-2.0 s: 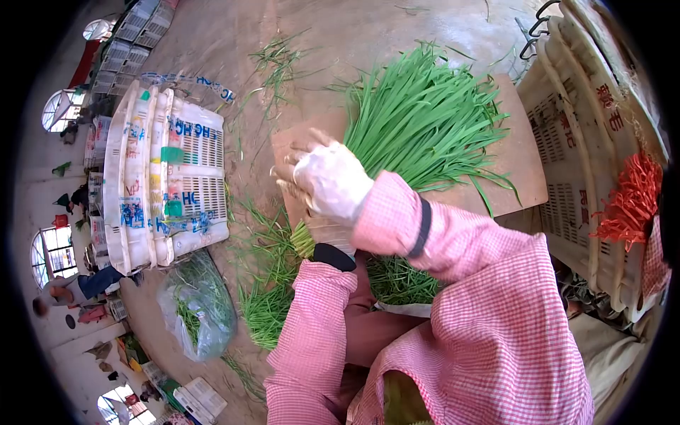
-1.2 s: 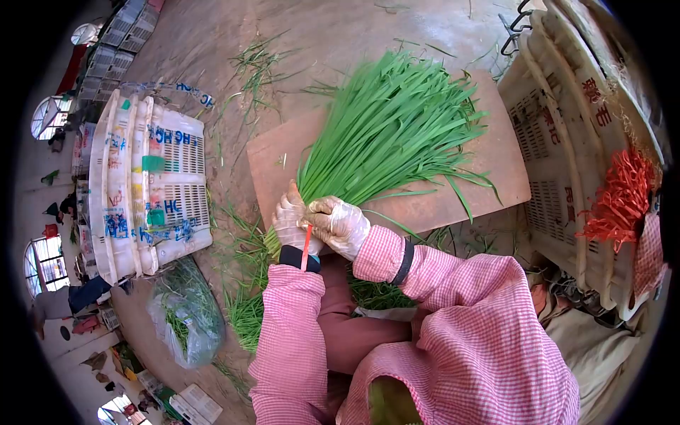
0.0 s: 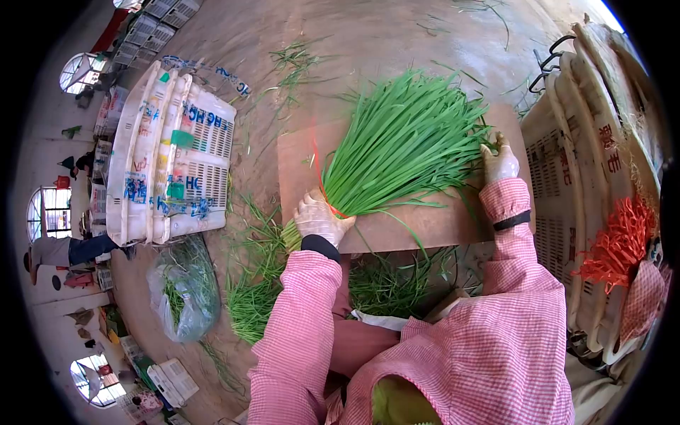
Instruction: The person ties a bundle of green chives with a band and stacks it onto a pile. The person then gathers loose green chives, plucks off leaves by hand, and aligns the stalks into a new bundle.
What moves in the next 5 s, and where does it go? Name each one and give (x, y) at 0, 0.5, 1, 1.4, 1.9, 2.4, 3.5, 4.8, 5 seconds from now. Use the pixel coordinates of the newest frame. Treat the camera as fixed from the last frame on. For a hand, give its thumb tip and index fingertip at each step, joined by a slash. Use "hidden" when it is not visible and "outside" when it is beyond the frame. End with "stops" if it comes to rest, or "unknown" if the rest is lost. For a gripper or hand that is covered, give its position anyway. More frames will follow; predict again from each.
large tied bundle of green chives: (382, 159) (381, 161) (372, 164) (234, 286) outside outside outside outside outside
red tie band: (323, 191) (323, 196) (314, 204) (255, 369) outside outside outside outside outside
single chive leaf: hidden hidden hidden hidden hidden hidden (172, 396) (156, 409) hidden
left hand: (350, 218)/(318, 193) (352, 220)/(316, 192) (346, 228)/(326, 210) (214, 378)/(248, 356) outside outside outside/(222, 424) outside outside
right hand: (476, 138)/(490, 130) (401, 220)/(422, 189) (519, 245)/(533, 214) (259, 352)/(200, 363) unknown

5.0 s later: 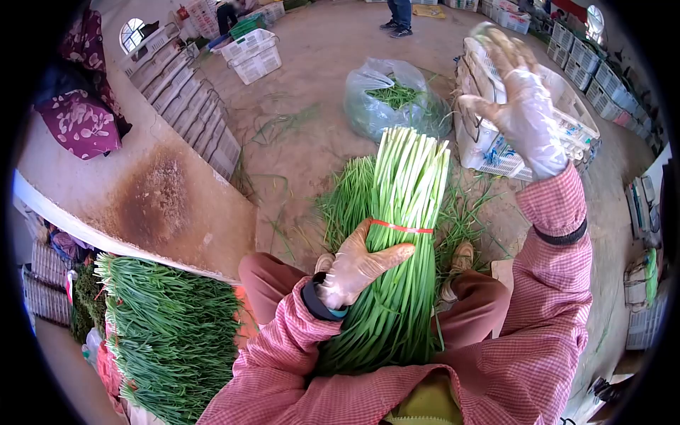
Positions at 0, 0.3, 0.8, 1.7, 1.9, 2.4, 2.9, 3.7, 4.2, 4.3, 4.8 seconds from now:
large tied bundle of green chives: (395, 274) (392, 282) (390, 283) (353, 248) (352, 249) (333, 213) (317, 218) (354, 247) (360, 269) (362, 271) (372, 277)
red tie band: (403, 228) (398, 233) (399, 232) (333, 185) (333, 189) (293, 150) (308, 132) (362, 210) (370, 250) (369, 253) (377, 258)
left hand: (409, 248)/(397, 224) (408, 253)/(392, 228) (402, 267)/(388, 227) (326, 224)/(341, 197) (330, 224)/(336, 198) (288, 183)/(300, 170) (301, 177)/(291, 154) (221, 250)/(212, 197) (371, 290)/(360, 245) (373, 288)/(354, 248) (379, 293)/(345, 253)
right hand: (476, 87)/(489, 57) (473, 40)/(477, 39) (402, 96)/(393, 80) (384, 234)/(390, 213) (385, 252)/(393, 246) (502, 284)/(503, 259) (396, 296)/(406, 268) (362, 224)/(368, 178) (378, 188)/(368, 158) (371, 180)/(369, 163) (313, 178)/(315, 155)

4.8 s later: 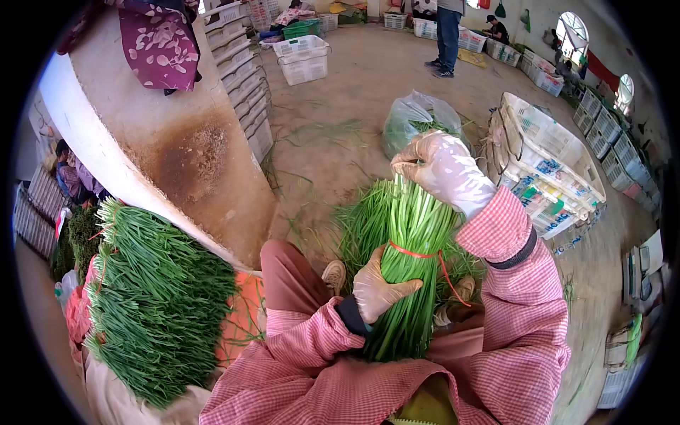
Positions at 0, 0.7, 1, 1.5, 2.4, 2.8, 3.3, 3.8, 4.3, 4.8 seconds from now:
large tied bundle of green chives: (412, 271) (408, 277) (406, 270) (387, 260) (103, 259) (139, 250) hidden hidden hidden (200, 269)
red tie band: (420, 255) (413, 265) (409, 251) (389, 233) (64, 220) (104, 225) hidden hidden hidden hidden
red tie band: hidden hidden hidden hidden hidden hidden hidden hidden outside (523, 359)
single chive stalk: hidden (507, 122) (508, 160) (500, 247) (271, 167) (358, 206) (470, 260) (542, 297) (507, 260) (456, 253)
left hand: (418, 284)/(391, 247) (406, 288)/(390, 249) (408, 278)/(387, 247) (379, 267)/(381, 237) (83, 251)/(87, 246) (167, 270)/(148, 269) (415, 312)/(415, 325) (526, 308)/(532, 309) (512, 258)/(519, 257) (451, 259)/(454, 266)
right hand: (401, 169)/(404, 153) (603, 79)/(592, 74) (498, 166)/(492, 151) (462, 187)/(473, 161) (256, 177)/(260, 155) (329, 207)/(333, 202) (469, 266)/(447, 261) outside (524, 420)/(527, 420) (490, 253)/(489, 249)

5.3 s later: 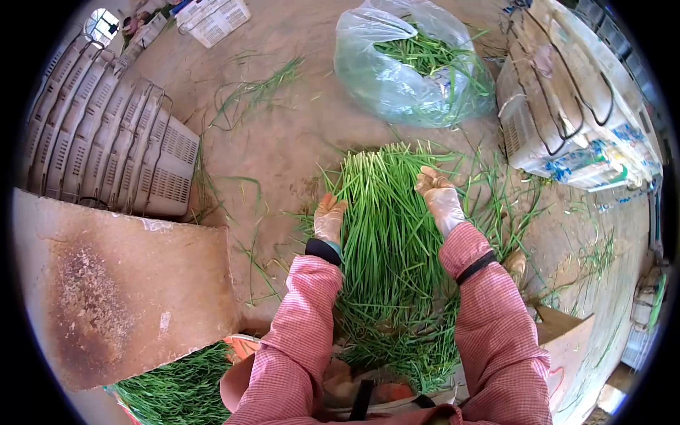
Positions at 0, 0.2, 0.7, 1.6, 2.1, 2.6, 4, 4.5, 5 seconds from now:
untied bunch of green chives: (380, 223) (369, 212) (378, 235) (409, 240) (428, 245) (503, 267) (253, 337) (300, 382) (286, 409)
left hand: (342, 200)/(329, 191) (339, 188)/(320, 174) (370, 211)/(355, 183) (394, 201)/(406, 187) (395, 209)/(408, 189) (381, 272)/(332, 123) outside outside outside
right hand: (417, 180)/(421, 166) (370, 164)/(394, 150) (365, 198)/(375, 180) (410, 193)/(427, 171) (431, 196)/(436, 189) (515, 257)/(520, 215) outside outside outside/(557, 406)

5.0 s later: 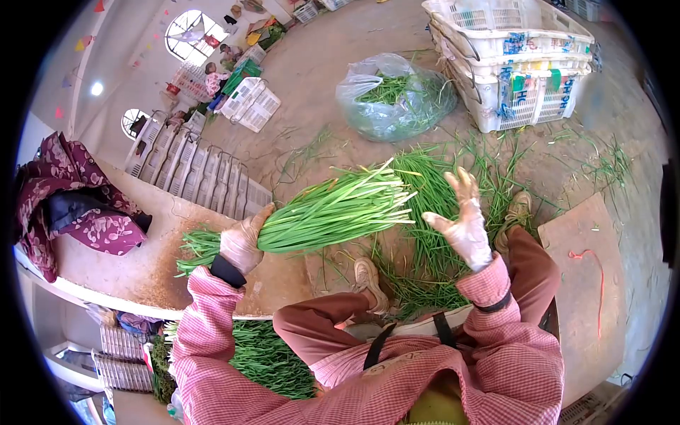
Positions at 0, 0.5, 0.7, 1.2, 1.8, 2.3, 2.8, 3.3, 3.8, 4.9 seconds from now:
untied bunch of green chives: (319, 216) (303, 239) (293, 245) (274, 263) (287, 272) (284, 280) (284, 296) (292, 318) (333, 337) (334, 341)
left hand: (263, 237)/(270, 207) (255, 240)/(275, 222) (243, 245)/(259, 227) (228, 263)/(239, 242) (240, 267)/(254, 250) (241, 282)/(247, 255) (254, 311)/(253, 278) (272, 357)/(271, 342) (324, 390)/(327, 383) (321, 395)/(328, 381)
right hand: (429, 220)/(452, 172) (452, 225)/(446, 225) (455, 240)/(468, 190) (462, 225)/(469, 223) (414, 260)/(413, 254) (370, 265)/(373, 246) (354, 271)/(348, 274) (394, 258)/(389, 262) (426, 236)/(420, 239) (435, 256)/(434, 252)

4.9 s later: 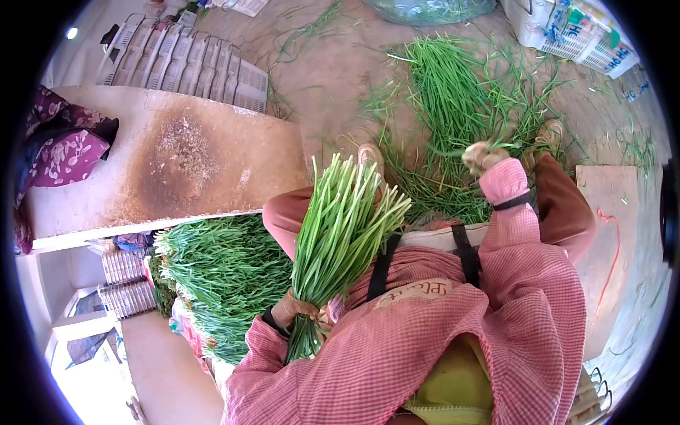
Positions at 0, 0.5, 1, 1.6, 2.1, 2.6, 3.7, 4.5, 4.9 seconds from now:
untied bunch of green chives: (331, 246) (337, 238) (337, 213) (334, 172) (319, 139) (273, 123) (302, 153) (331, 165) (324, 161)
left hand: (314, 315)/(323, 297) (311, 312)/(322, 287) (287, 264)/(295, 241) (264, 216)/(285, 172) (252, 132)/(268, 97) (232, 129)/(246, 88) (238, 165)/(247, 133) (279, 196)/(291, 171) (278, 205)/(286, 181)
right hand: (467, 157)/(465, 151) (439, 177)/(432, 163) (503, 134)/(495, 140) (404, 141)/(408, 96) (434, 142)/(421, 134) (474, 181)/(467, 158) (470, 107)/(463, 109) (473, 91)/(471, 90) (496, 126)/(510, 106)

